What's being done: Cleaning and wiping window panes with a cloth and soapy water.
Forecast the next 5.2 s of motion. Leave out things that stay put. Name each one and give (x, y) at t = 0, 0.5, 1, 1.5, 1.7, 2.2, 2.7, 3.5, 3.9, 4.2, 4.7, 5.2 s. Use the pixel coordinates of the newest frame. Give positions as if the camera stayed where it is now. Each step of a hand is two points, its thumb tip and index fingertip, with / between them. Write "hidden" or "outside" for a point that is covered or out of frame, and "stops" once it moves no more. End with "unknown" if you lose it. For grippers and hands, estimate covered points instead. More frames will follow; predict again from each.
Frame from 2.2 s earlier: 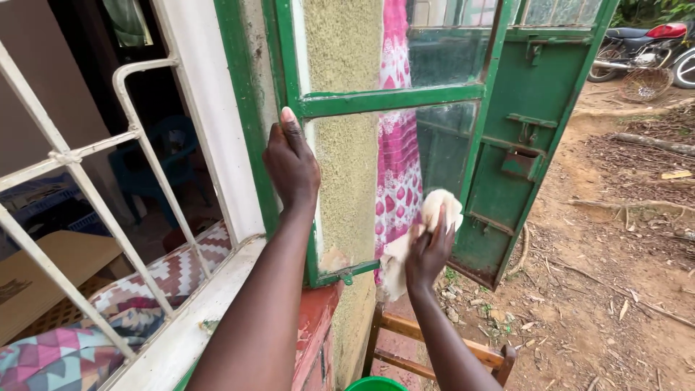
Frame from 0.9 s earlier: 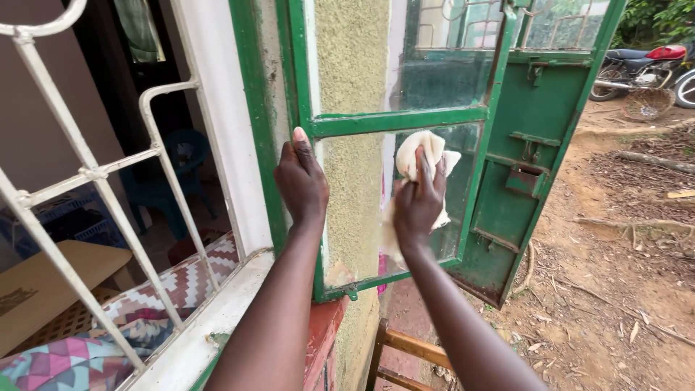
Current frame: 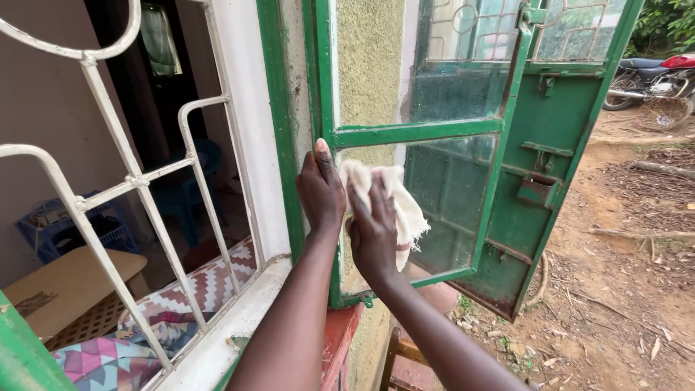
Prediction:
cream cleaning cloth: (386, 201) (392, 198) (468, 184) (450, 204) (447, 191) (449, 228) (394, 239) (377, 230) (442, 224) (382, 270) (408, 222) (446, 246)
right hand: (363, 215)/(362, 179) (377, 214)/(383, 176) (459, 184)/(473, 153) (426, 214)/(431, 187) (415, 199)/(437, 170) (437, 237)/(436, 211) (388, 252)/(377, 229) (360, 245)/(356, 217) (423, 226)/(439, 193) (378, 281)/(352, 258) (388, 243)/(393, 211) (432, 251)/(445, 226)

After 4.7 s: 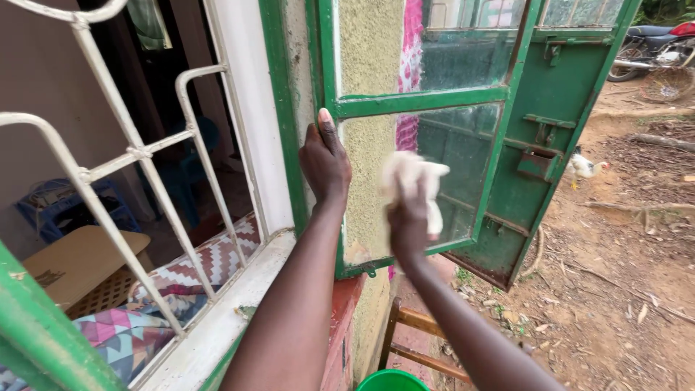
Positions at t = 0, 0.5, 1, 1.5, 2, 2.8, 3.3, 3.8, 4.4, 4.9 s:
cream cleaning cloth: (415, 187) (452, 211) (445, 166) (402, 164) (458, 26) (433, 22) (407, 56) (481, 48) (454, 1) outside
left hand: (324, 113)/(331, 137) (328, 111)/(332, 140) (326, 111)/(333, 137) (332, 106)/(337, 133) (328, 3)/(321, 33) outside/(333, 18) outside/(333, 13) outside/(338, 20) outside/(332, 13) outside/(333, 2)
right hand: (394, 209)/(400, 176) (438, 216)/(451, 191) (423, 170)/(434, 136) (391, 185)/(398, 148) (453, 22)/outside (417, 32)/outside (399, 78)/(405, 37) (461, 35)/(490, 19) (438, 15)/outside (366, 1)/outside

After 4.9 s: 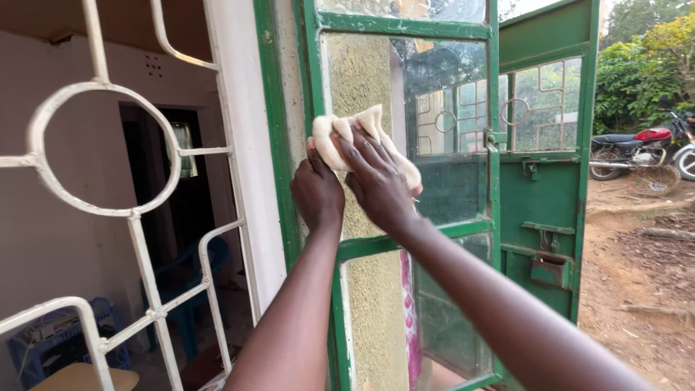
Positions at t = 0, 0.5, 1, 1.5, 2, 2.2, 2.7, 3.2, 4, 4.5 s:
cream cleaning cloth: (364, 143) (439, 149) (443, 112) (374, 76) (394, 72) (437, 77) (426, 98) (433, 116) (392, 122) (458, 92)
left hand: (313, 141)/(324, 167) (308, 144)/(322, 180) (308, 138)/(322, 175) (319, 68)/(322, 102) (318, 68)/(320, 105) (316, 69)/(321, 109) (314, 73)/(319, 112) (316, 72)/(319, 108) (322, 76)/(324, 107) (323, 75)/(328, 108)
right hand: (351, 169)/(346, 129) (421, 148)/(434, 119) (428, 125)/(414, 87) (363, 95)/(343, 55) (378, 80)/(362, 45) (426, 74)/(417, 43) (404, 105)/(409, 65) (417, 134)/(409, 107) (385, 142)/(364, 108) (446, 90)/(453, 54)

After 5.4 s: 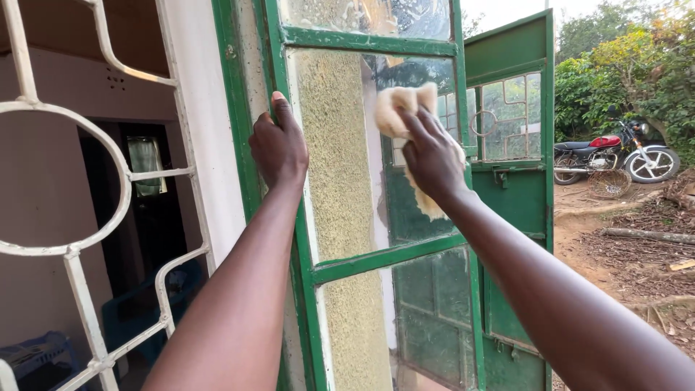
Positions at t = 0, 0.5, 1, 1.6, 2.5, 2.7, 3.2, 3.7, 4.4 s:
cream cleaning cloth: (415, 128) (410, 176) (351, 156) (419, 198) (345, 106) (380, 95) (355, 109) (341, 97) (378, 173)
left hand: (275, 92)/(285, 124) (267, 93)/(279, 122) (274, 95)/(280, 122) (268, 98)/(281, 127) (274, 96)/(285, 125) (270, 96)/(282, 128) (276, 99)/(283, 127) (282, 91)/(280, 127) (291, 97)/(264, 122)
right hand: (407, 143)/(399, 106) (391, 177)/(397, 147) (323, 179)/(316, 140) (410, 211)/(409, 177) (326, 113)/(303, 95) (369, 99)/(359, 72) (323, 101)/(332, 67) (326, 101)/(322, 61) (356, 175)/(364, 151)

